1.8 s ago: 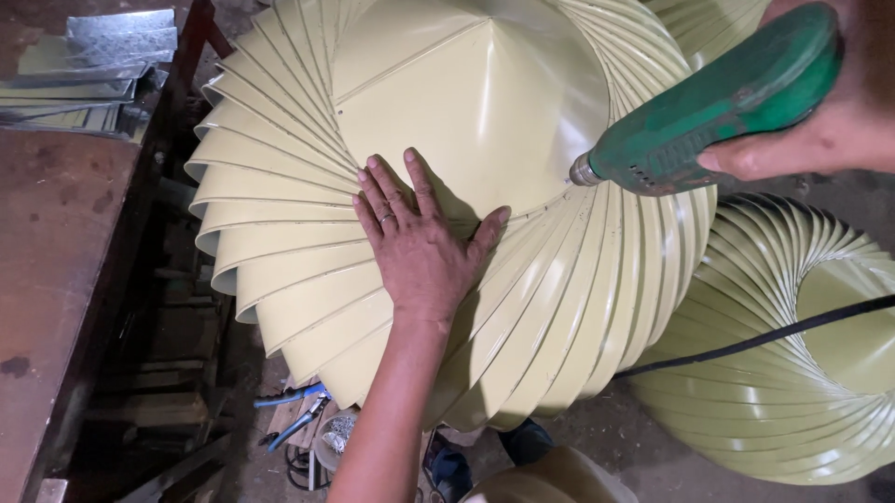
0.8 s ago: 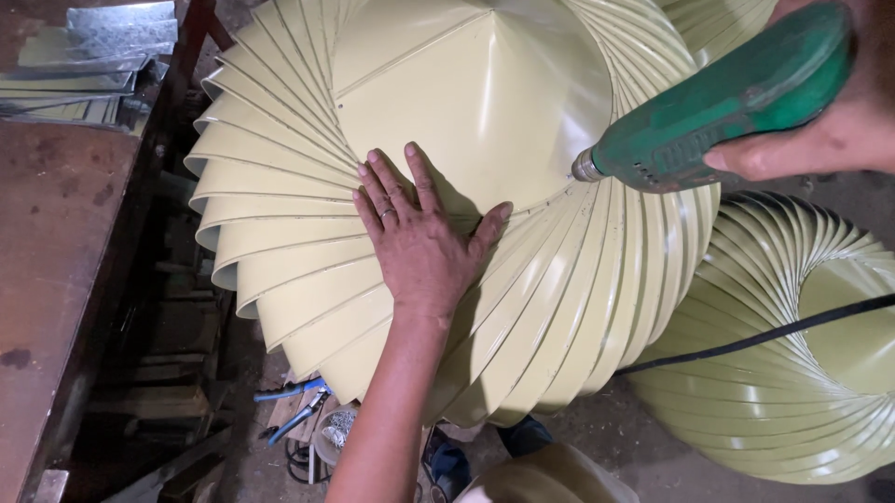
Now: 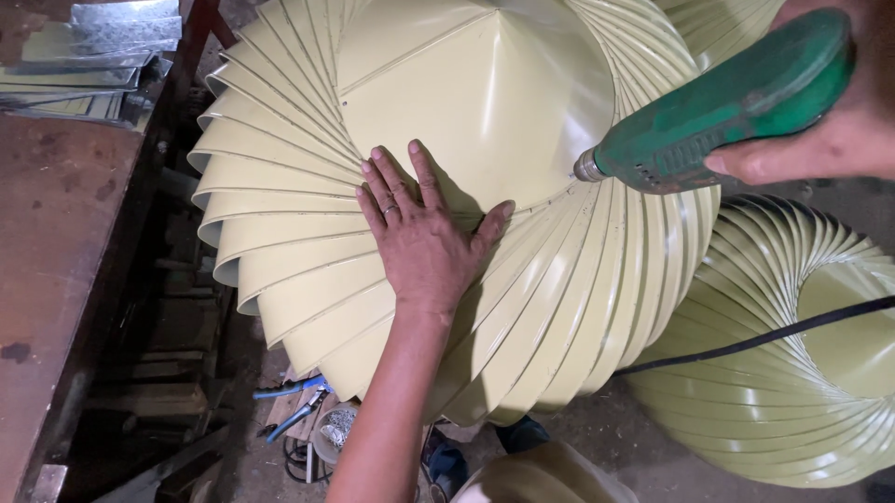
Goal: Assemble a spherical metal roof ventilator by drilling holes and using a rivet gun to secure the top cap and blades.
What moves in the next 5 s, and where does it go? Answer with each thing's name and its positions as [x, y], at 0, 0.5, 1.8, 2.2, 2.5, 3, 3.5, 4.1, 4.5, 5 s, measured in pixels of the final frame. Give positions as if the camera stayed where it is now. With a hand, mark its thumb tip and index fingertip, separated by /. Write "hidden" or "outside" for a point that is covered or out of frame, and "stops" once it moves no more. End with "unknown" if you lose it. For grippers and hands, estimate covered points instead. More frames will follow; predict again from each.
green electric drill: [713, 115] [712, 118] [715, 116] [690, 129] [705, 127] hidden hidden [481, 411] [448, 386] [444, 365]
blue hand rivet gun: [298, 398] [298, 398] [298, 398] [298, 398] [298, 398] [298, 398] [298, 398] [349, 382] [347, 397] [280, 454]
left hand: [508, 206]/[405, 145] [510, 206]/[405, 144] [513, 208]/[407, 145] [515, 205]/[409, 144] [530, 198]/[416, 139] [565, 199]/[419, 147] [245, 395]/[248, 393] [330, 405]/[323, 374] [350, 434]/[321, 395] [300, 488]/[260, 479]
right hand: [726, 165]/[739, 133] [727, 168]/[742, 126] [722, 163]/[758, 100] [711, 171]/[742, 106] [709, 163]/[740, 104] unknown

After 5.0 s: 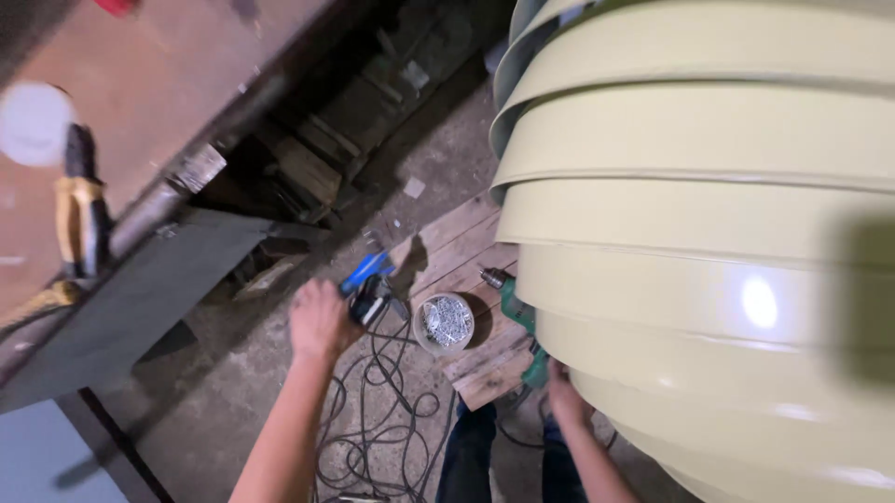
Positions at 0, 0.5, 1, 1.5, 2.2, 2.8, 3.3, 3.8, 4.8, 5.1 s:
green electric drill: [524, 321] [545, 363] [598, 476] stops
blue hand rivet gun: [355, 285] [540, 395] outside outside outside outside outside outside outside outside
left hand: [355, 328]/[329, 293] outside/[521, 437] outside outside outside outside outside outside outside outside
right hand: [553, 365]/[565, 360] outside/[541, 430] outside outside outside outside outside outside outside outside

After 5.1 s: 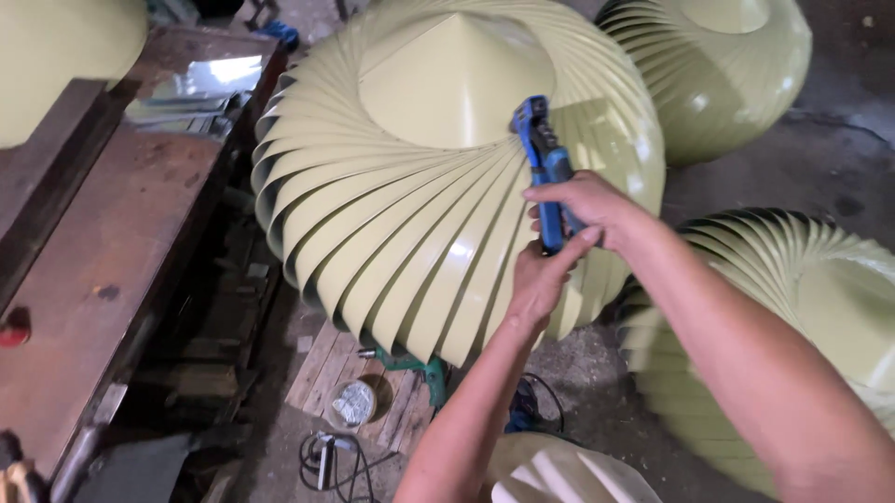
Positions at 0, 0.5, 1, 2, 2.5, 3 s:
blue hand rivet gun: [548, 168] [540, 163] [547, 169] [449, 355] [326, 493] [361, 497]
pale yellow spherical roof ventilator: [457, 165] [457, 165] [457, 165] [481, 172] [501, 149] [485, 144]
left hand: [590, 237]/[574, 250] [560, 252]/[557, 248] [539, 243]/[557, 253] [455, 315]/[451, 319] [343, 464]/[341, 476] [370, 465]/[361, 483]
right hand: [529, 192]/[532, 198] [517, 192]/[531, 196] [527, 196]/[542, 198] [633, 216]/[623, 224] [662, 222]/[676, 229] [386, 426]/[375, 387]

